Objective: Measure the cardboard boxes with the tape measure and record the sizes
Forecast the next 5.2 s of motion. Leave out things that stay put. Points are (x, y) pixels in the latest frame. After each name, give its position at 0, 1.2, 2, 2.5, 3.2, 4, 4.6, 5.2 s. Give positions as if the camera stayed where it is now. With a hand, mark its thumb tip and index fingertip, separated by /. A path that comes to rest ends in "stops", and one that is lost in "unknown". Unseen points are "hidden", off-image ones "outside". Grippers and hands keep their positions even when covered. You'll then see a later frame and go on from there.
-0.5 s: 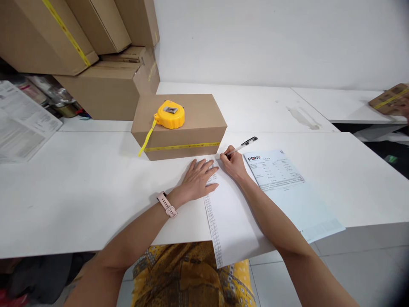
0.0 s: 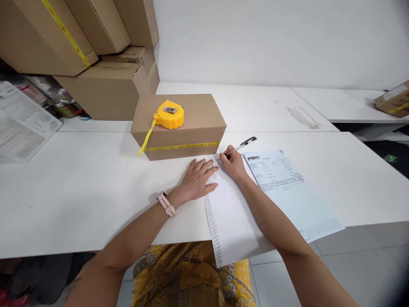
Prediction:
yellow tape measure: (170, 114) (170, 114) (170, 114) (170, 114) (171, 114) (185, 134) (104, 111) (117, 110)
black and white pen: (240, 147) (242, 146) (241, 146) (248, 153) (218, 166) stops
right hand: (221, 155)/(226, 157) (223, 155)/(227, 157) (223, 155)/(227, 157) (230, 151)/(230, 152) (236, 152)/(228, 145) (208, 108)/(209, 147) (219, 103)/(224, 113) (210, 106)/(215, 117)

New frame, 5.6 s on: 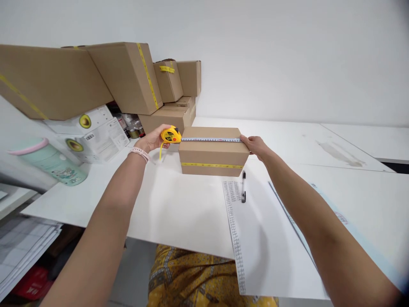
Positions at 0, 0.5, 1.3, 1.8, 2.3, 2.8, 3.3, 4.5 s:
yellow tape measure: (171, 135) (174, 163) (220, 175) (221, 174) (221, 177) (218, 177) (188, 176) (219, 197)
cardboard box with yellow tape: (213, 151) (213, 151) (213, 151) (213, 151) (213, 151) (213, 151) (213, 151) (217, 141)
left hand: (173, 127)/(176, 131) (179, 166)/(190, 161) (221, 159)/(227, 168) (222, 157)/(228, 167) (223, 160)/(229, 170) (221, 160)/(227, 169) (197, 170)/(193, 164) (231, 198)/(225, 187)
right hand: (239, 136)/(244, 145) (245, 117)/(248, 128) (222, 122)/(218, 127) (220, 127)/(218, 132) (219, 128)/(217, 132) (220, 128)/(218, 131) (253, 118)/(244, 116) (248, 115)/(239, 116)

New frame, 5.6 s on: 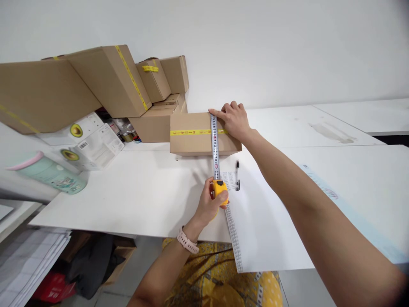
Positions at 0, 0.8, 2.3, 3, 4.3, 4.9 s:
yellow tape measure: (220, 192) (218, 243) (198, 150) (208, 140) (226, 132) (226, 132)
black and white pen: (238, 176) (238, 176) (238, 175) (289, 159) (264, 162) (259, 164)
cardboard box with yellow tape: (205, 134) (204, 147) (225, 142) stops
left hand: (229, 191)/(220, 182) (228, 256)/(217, 221) (207, 161)/(195, 138) (214, 146)/(213, 132) (235, 189)/(237, 183) (234, 190)/(236, 183)
right hand: (218, 121)/(210, 111) (224, 135)/(217, 126) (235, 169)/(241, 165) (277, 155)/(275, 150) (241, 166)/(244, 169) (238, 168)/(243, 170)

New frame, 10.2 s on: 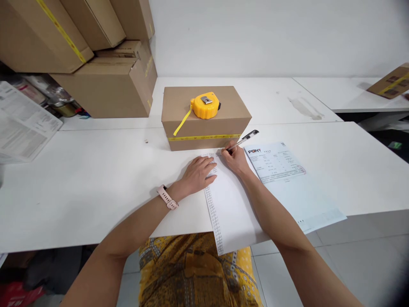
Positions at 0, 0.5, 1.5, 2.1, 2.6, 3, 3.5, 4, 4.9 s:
yellow tape measure: (206, 106) (206, 106) (206, 106) (207, 105) (228, 128) (173, 109) (127, 103) (138, 99) (142, 97)
black and white pen: (242, 141) (243, 141) (239, 163) (244, 173) stops
left hand: (215, 175)/(217, 166) (215, 175)/(216, 166) (214, 175)/(216, 166) (214, 115)/(205, 91) (245, 136)/(230, 121) (178, 106)/(168, 102) (124, 89)/(121, 94) (136, 88)/(135, 91) (142, 86)/(143, 89)
right hand: (223, 151)/(227, 152) (224, 151)/(227, 151) (249, 150)/(241, 150) (249, 148)/(242, 142) (250, 117)/(240, 124) (249, 96)/(254, 105) (240, 93)/(241, 99) (235, 99)/(238, 99) (236, 95)/(240, 104)

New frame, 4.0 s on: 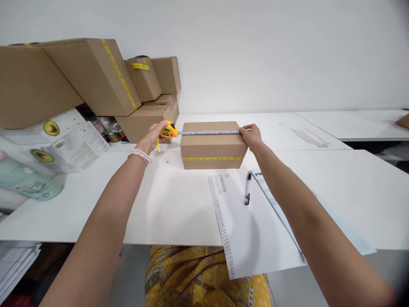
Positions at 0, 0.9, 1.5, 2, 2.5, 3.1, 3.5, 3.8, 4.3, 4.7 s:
yellow tape measure: (169, 130) (172, 129) (217, 186) (222, 160) (225, 165) (183, 165) (179, 136) (212, 176) (222, 189) (229, 193)
cardboard box with yellow tape: (213, 145) (213, 145) (213, 145) (213, 145) (213, 145) (213, 145) (217, 136) stops
left hand: (169, 124)/(168, 126) (175, 123)/(174, 124) (220, 171)/(226, 177) (225, 143)/(228, 152) (227, 146)/(230, 155) (190, 158)/(184, 154) (188, 129)/(181, 130) (219, 167)/(215, 164) (230, 182)/(227, 180) (241, 190)/(231, 181)
right hand: (240, 130)/(243, 130) (241, 127)/(244, 134) (217, 115)/(217, 120) (215, 121)/(211, 120) (216, 123)/(211, 122) (250, 131)/(244, 130) (241, 112)/(239, 120) (239, 112)/(232, 114) (233, 118)/(221, 109) (233, 120)/(220, 112)

